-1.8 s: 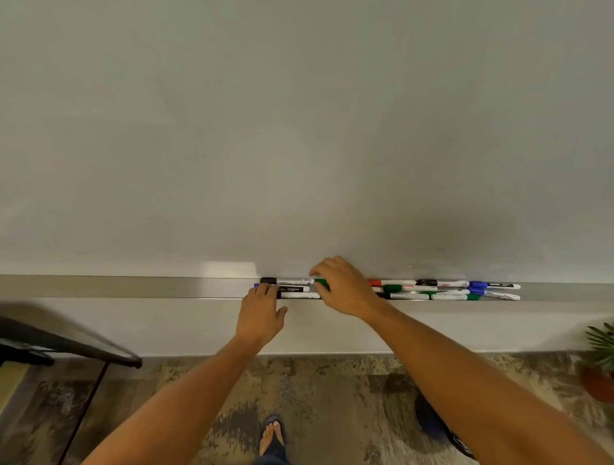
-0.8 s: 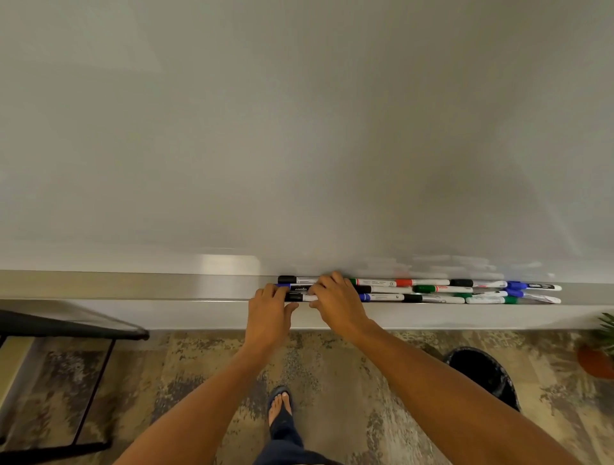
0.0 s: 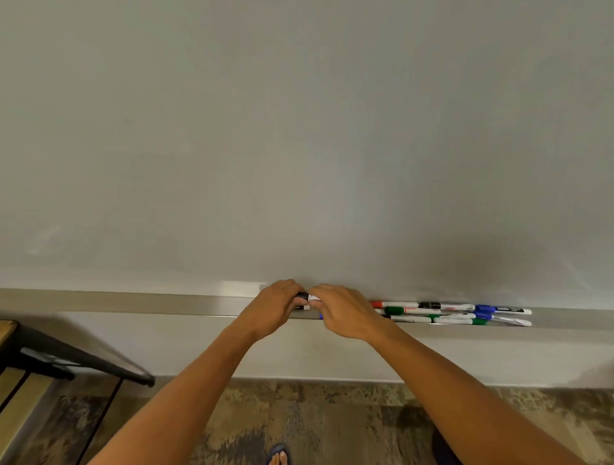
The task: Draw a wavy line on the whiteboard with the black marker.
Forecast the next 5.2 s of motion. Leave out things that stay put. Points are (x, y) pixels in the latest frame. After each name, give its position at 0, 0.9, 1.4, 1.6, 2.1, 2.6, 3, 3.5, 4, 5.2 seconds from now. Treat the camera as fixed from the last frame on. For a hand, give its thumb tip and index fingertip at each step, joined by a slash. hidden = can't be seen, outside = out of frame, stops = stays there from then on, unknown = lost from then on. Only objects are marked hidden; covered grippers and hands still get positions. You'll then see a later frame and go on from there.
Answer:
black whiteboard marker: (317, 299) (397, 177) outside outside outside outside outside outside outside (391, 109)
black marker cap: (302, 297) (264, 135) outside outside outside outside outside outside outside (252, 57)
left hand: (307, 297)/(305, 299) (289, 109)/(287, 111) outside outside outside outside outside outside outside (234, 57)/(283, 19)
right hand: (315, 301)/(314, 306) (401, 185)/(376, 190) (363, 16)/outside outside outside outside outside outside outside (394, 97)/(369, 73)

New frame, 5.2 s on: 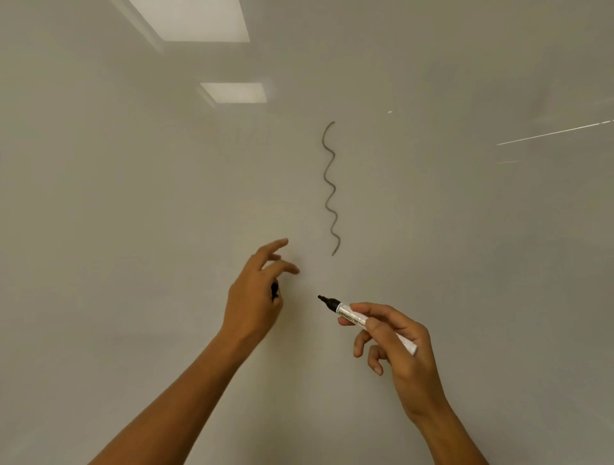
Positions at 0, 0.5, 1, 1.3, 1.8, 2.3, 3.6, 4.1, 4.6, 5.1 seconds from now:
black whiteboard marker: (368, 324) (338, 423) outside outside outside outside outside outside outside outside
black marker cap: (274, 288) (269, 404) (287, 463) outside outside outside outside outside stops
left hand: (264, 290)/(295, 271) (271, 402)/(275, 342) (278, 462)/(302, 395) outside/(325, 434) outside outside outside outside outside outside
right hand: (368, 321)/(351, 310) (340, 423)/(318, 413) outside outside outside outside outside outside outside outside

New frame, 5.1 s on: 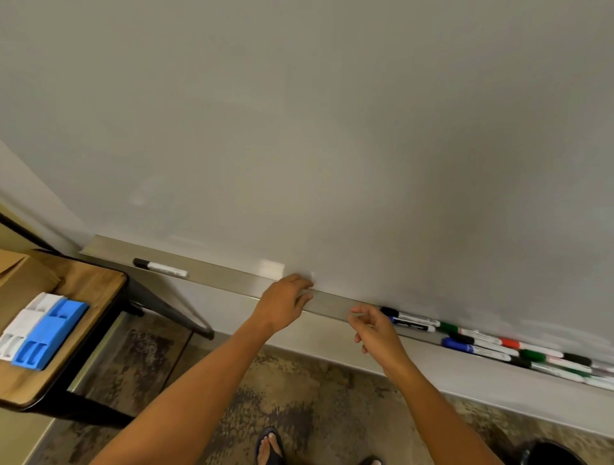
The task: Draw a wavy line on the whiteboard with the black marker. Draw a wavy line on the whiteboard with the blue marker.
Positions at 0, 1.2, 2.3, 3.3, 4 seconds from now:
blue whiteboard marker: (409, 324) (412, 330) (516, 399) outside outside
blue marker cap: hidden (389, 324) (472, 398) (560, 373) (596, 287)
left hand: (312, 293)/(314, 284) (388, 325)/(385, 322) (494, 417)/(486, 395) (590, 385)/(590, 387) outside/(576, 307)
right hand: (353, 317)/(351, 311) (461, 354)/(453, 345) (511, 403)/(488, 388) outside/(593, 364) outside

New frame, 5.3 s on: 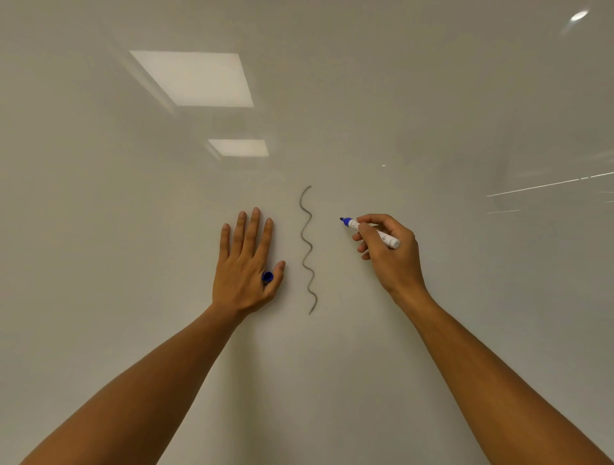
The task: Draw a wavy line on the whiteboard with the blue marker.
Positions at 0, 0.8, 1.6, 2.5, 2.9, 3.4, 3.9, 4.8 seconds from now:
blue whiteboard marker: (370, 233) (353, 206) (359, 270) (366, 335) (376, 361) outside outside outside
blue marker cap: (268, 277) (269, 278) (268, 279) (266, 276) (264, 271) (251, 398) outside outside
left hand: (280, 261)/(265, 220) (280, 261)/(266, 220) (279, 261)/(265, 221) (277, 262)/(265, 222) (274, 264)/(270, 228) (283, 385)/(284, 381) outside outside
right hand: (364, 226)/(359, 223) (346, 201)/(344, 195) (353, 267)/(349, 257) (357, 333)/(355, 319) (364, 357)/(367, 348) outside outside outside

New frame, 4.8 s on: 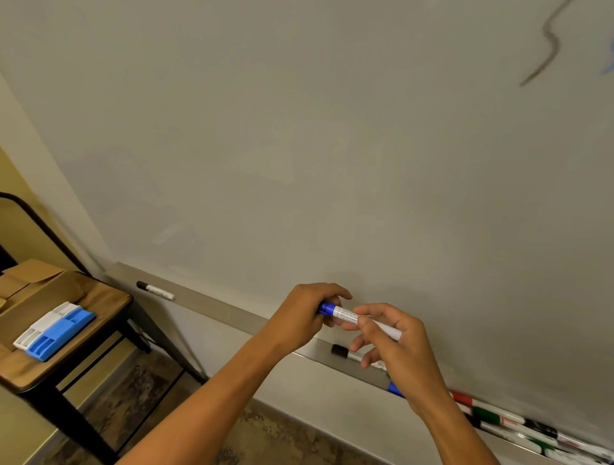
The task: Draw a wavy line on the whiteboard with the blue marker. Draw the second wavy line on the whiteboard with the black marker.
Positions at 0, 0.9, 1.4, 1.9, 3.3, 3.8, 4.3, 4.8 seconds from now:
blue whiteboard marker: (361, 321) (264, 305) (209, 297) (186, 293) (172, 293) stops
blue marker cap: (326, 309) hidden hidden hidden (159, 286) stops
black whiteboard marker: (359, 358) (359, 358) (359, 358) (359, 358) (350, 359) (347, 362) (397, 406) (479, 423)
black marker cap: (340, 351) (340, 351) (340, 351) hidden (334, 355) (331, 358) (378, 393) (380, 375)
left hand: (320, 310)/(347, 298) (257, 312)/(265, 303) (206, 301)/(213, 295) (172, 301)/(187, 294) (270, 333)/(273, 330) (344, 365)/(342, 357) (385, 398)/(372, 398) (389, 383)/(377, 385)
right hand: (363, 320)/(353, 315) (262, 300)/(269, 303) (272, 320)/(273, 314) (302, 336)/(302, 333) (341, 370)/(341, 363) (341, 367)/(344, 357) (384, 404)/(389, 407) (457, 417)/(438, 374)

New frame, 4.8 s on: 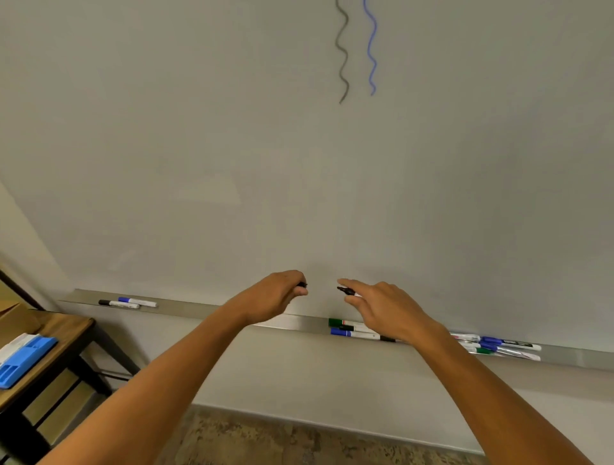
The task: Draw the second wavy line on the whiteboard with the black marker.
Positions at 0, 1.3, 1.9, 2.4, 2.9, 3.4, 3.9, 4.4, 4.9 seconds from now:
black whiteboard marker: (362, 296) (312, 62) outside outside (336, 6) (333, 71) (331, 109) (341, 139) (336, 147)
black marker cap: (302, 285) (275, 71) (276, 72) (277, 72) (277, 72) (276, 73) (275, 73) (270, 74) (264, 89)
left hand: (307, 286)/(302, 293) (285, 54)/outside (287, 52)/outside (287, 52)/outside (287, 52)/outside (287, 53)/outside (285, 54)/outside (278, 62)/(264, 0) (274, 84)/(281, 72)
right hand: (348, 294)/(338, 277) (286, 111)/(300, 52) outside outside (324, 4)/outside (322, 69)/(320, 56) (322, 107)/(322, 100) (333, 138)/(330, 130) (330, 145)/(328, 142)

